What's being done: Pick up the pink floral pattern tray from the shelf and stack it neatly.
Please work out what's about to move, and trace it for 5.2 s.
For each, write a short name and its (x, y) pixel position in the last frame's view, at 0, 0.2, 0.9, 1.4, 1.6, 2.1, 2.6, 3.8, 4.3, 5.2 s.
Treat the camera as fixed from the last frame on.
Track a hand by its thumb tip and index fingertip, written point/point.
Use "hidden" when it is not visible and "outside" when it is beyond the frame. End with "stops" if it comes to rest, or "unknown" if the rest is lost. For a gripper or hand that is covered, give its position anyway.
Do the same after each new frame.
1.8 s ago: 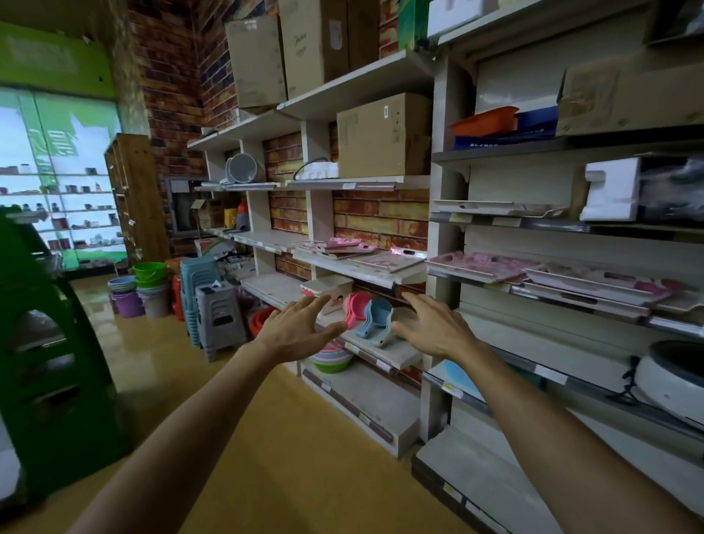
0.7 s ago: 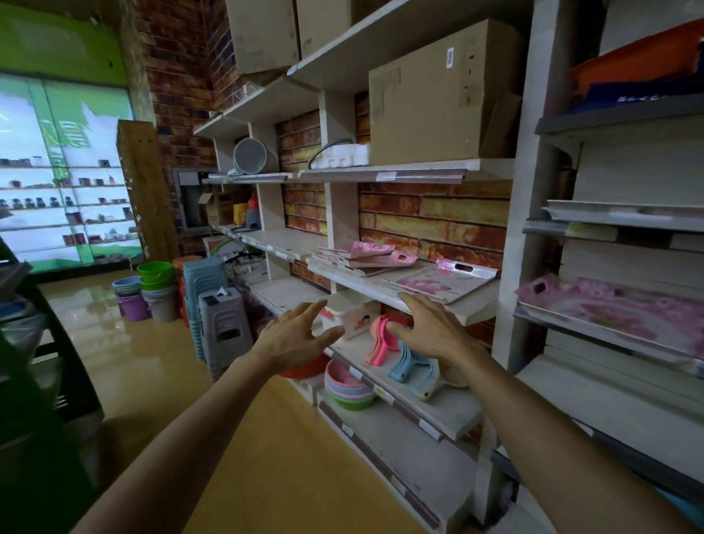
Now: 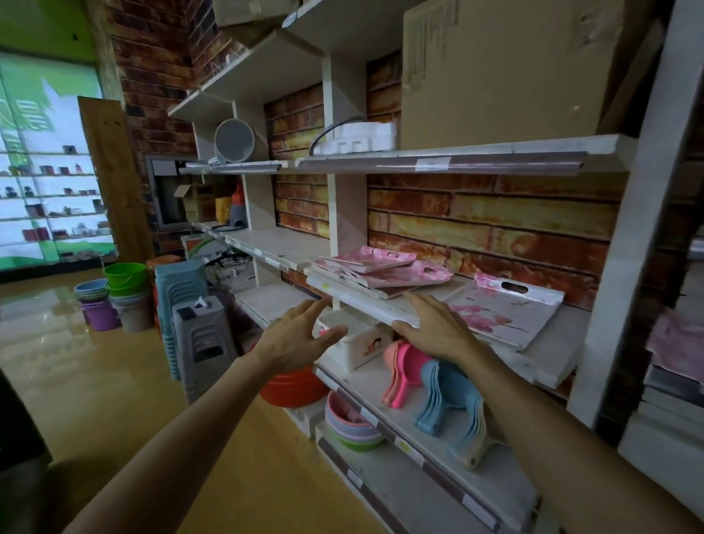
pink peony pattern tray: (368, 260) (368, 260) (368, 260) (368, 260) (368, 260) (371, 263) (368, 256) (361, 246) (357, 260) (352, 267)
left hand: (347, 325)/(331, 293) (332, 300)/(321, 275) (334, 249)/(333, 240) (339, 247)/(342, 243) (347, 257)/(353, 252) (351, 253)/(359, 256) (347, 238)/(356, 240) (333, 230)/(335, 233) (332, 244)/(333, 248) (331, 250)/(333, 249)
right hand: (395, 321)/(406, 290) (381, 299)/(394, 273) (369, 253)/(378, 240) (369, 249)/(377, 243) (375, 251)/(383, 248) (382, 249)/(388, 256) (381, 253)/(377, 251) (369, 241)/(367, 246) (359, 254)/(370, 260) (367, 251)/(366, 254)

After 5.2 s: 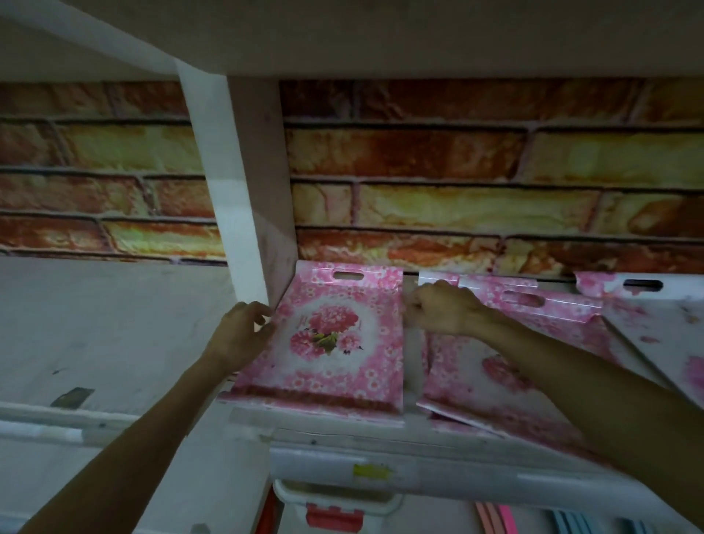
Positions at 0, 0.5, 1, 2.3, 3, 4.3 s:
pink peony pattern tray: (513, 371) (513, 371) (522, 366) (354, 294) (332, 322) (354, 331)
left hand: (273, 322)/(269, 314) (423, 340)/(427, 348) (459, 340)/(466, 349) (278, 281)/(272, 289) (269, 310)/(258, 321) (379, 302)/(379, 313)
right hand: (410, 307)/(428, 319) (520, 283)/(529, 303) (583, 282)/(578, 302) (422, 250)/(426, 263) (392, 292)/(400, 300) (485, 306)/(487, 312)

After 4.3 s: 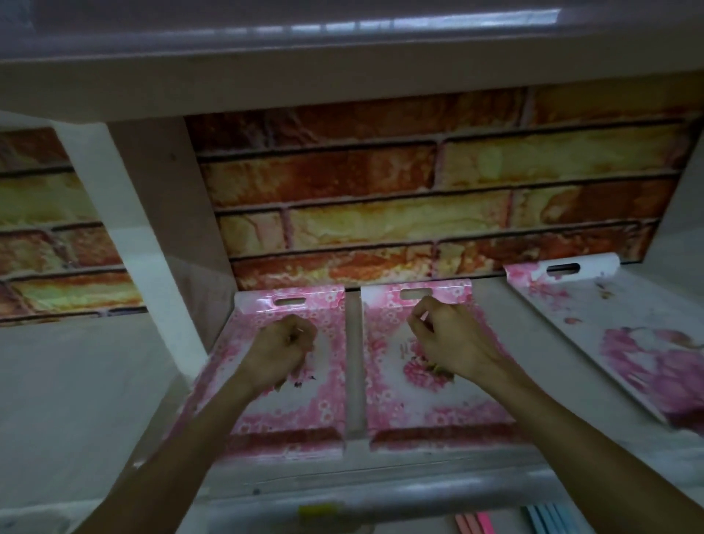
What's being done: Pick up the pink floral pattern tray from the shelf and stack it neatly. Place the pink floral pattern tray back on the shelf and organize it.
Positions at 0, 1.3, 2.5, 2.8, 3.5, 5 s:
pink peony pattern tray: (430, 366) (434, 318) (268, 341) (265, 356) (264, 369) hidden
left hand: (312, 328)/(314, 340) (357, 267)/(363, 261) (200, 352)/(201, 343) (200, 362)/(206, 352) (205, 364)/(205, 361) outside
right hand: (413, 316)/(417, 321) (507, 324)/(508, 327) (339, 343)/(345, 356) (334, 358)/(343, 373) (336, 361)/(346, 362) unknown

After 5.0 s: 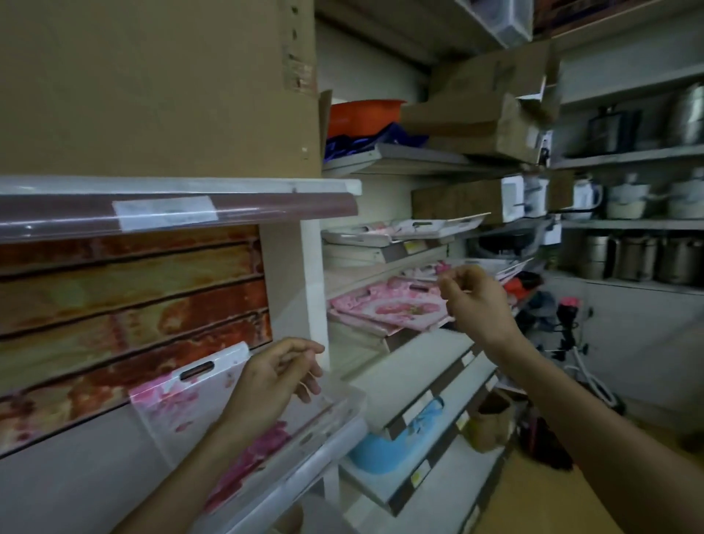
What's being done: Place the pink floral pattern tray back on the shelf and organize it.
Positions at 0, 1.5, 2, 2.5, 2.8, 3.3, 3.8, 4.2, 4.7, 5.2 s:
white tray with pink magnolia branches: (435, 226) (455, 212) (487, 235) (523, 263) (508, 285) (461, 323) (361, 344) (275, 354) (245, 386) (248, 406)
left hand: (308, 357)/(322, 354) (440, 237)/(437, 234) unknown
right hand: (443, 276)/(444, 285) (494, 248)/(489, 254) unknown

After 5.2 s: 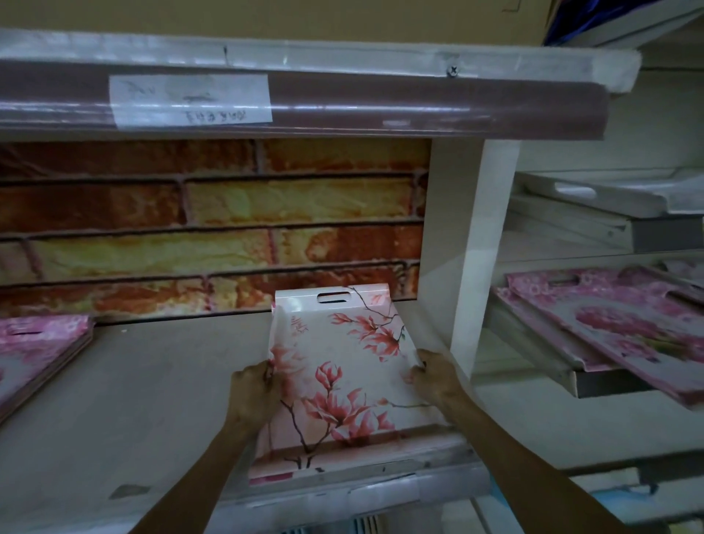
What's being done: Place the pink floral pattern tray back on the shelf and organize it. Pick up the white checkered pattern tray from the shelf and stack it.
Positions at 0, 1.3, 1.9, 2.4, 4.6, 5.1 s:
white tray with pink magnolia branches: (344, 377) (383, 330) stops
white checkered tray with small flowers: (616, 192) (689, 184) outside outside (379, 370) (363, 369)
left hand: (276, 375)/(271, 392) (408, 293)/(423, 289) (637, 174)/(631, 195) outside unknown
right hand: (415, 369)/(417, 360) (637, 197)/(660, 174) outside outside (598, 249)/(562, 264) (468, 219)/(454, 243)

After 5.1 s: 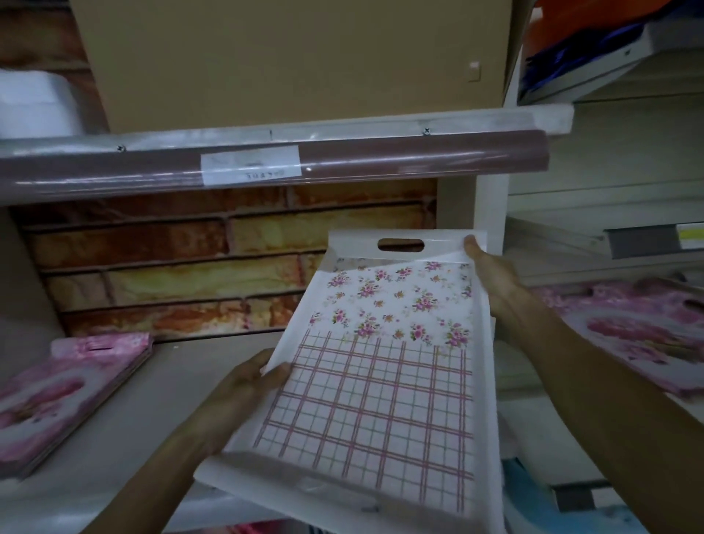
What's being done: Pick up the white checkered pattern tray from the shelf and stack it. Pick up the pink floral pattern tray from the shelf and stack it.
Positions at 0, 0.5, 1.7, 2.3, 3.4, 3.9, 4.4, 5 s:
white checkered tray with small flowers: (380, 369) (364, 332) (367, 382) (351, 374) stops
large pink peony pattern tray: (638, 336) (638, 336) (638, 336) (638, 336) (645, 341) (649, 372) (626, 439) (461, 472)
left hand: (292, 362)/(303, 357) (298, 344)/(301, 341) (303, 395)/(303, 390) (351, 341)/(353, 332) (692, 382)/(662, 359) outside/(697, 416) outside/(651, 498) outside
right hand: (463, 237)/(455, 258) (434, 321)/(426, 312) (431, 380)/(425, 372) (518, 342)/(512, 340) outside outside outside (614, 445)/(585, 451)

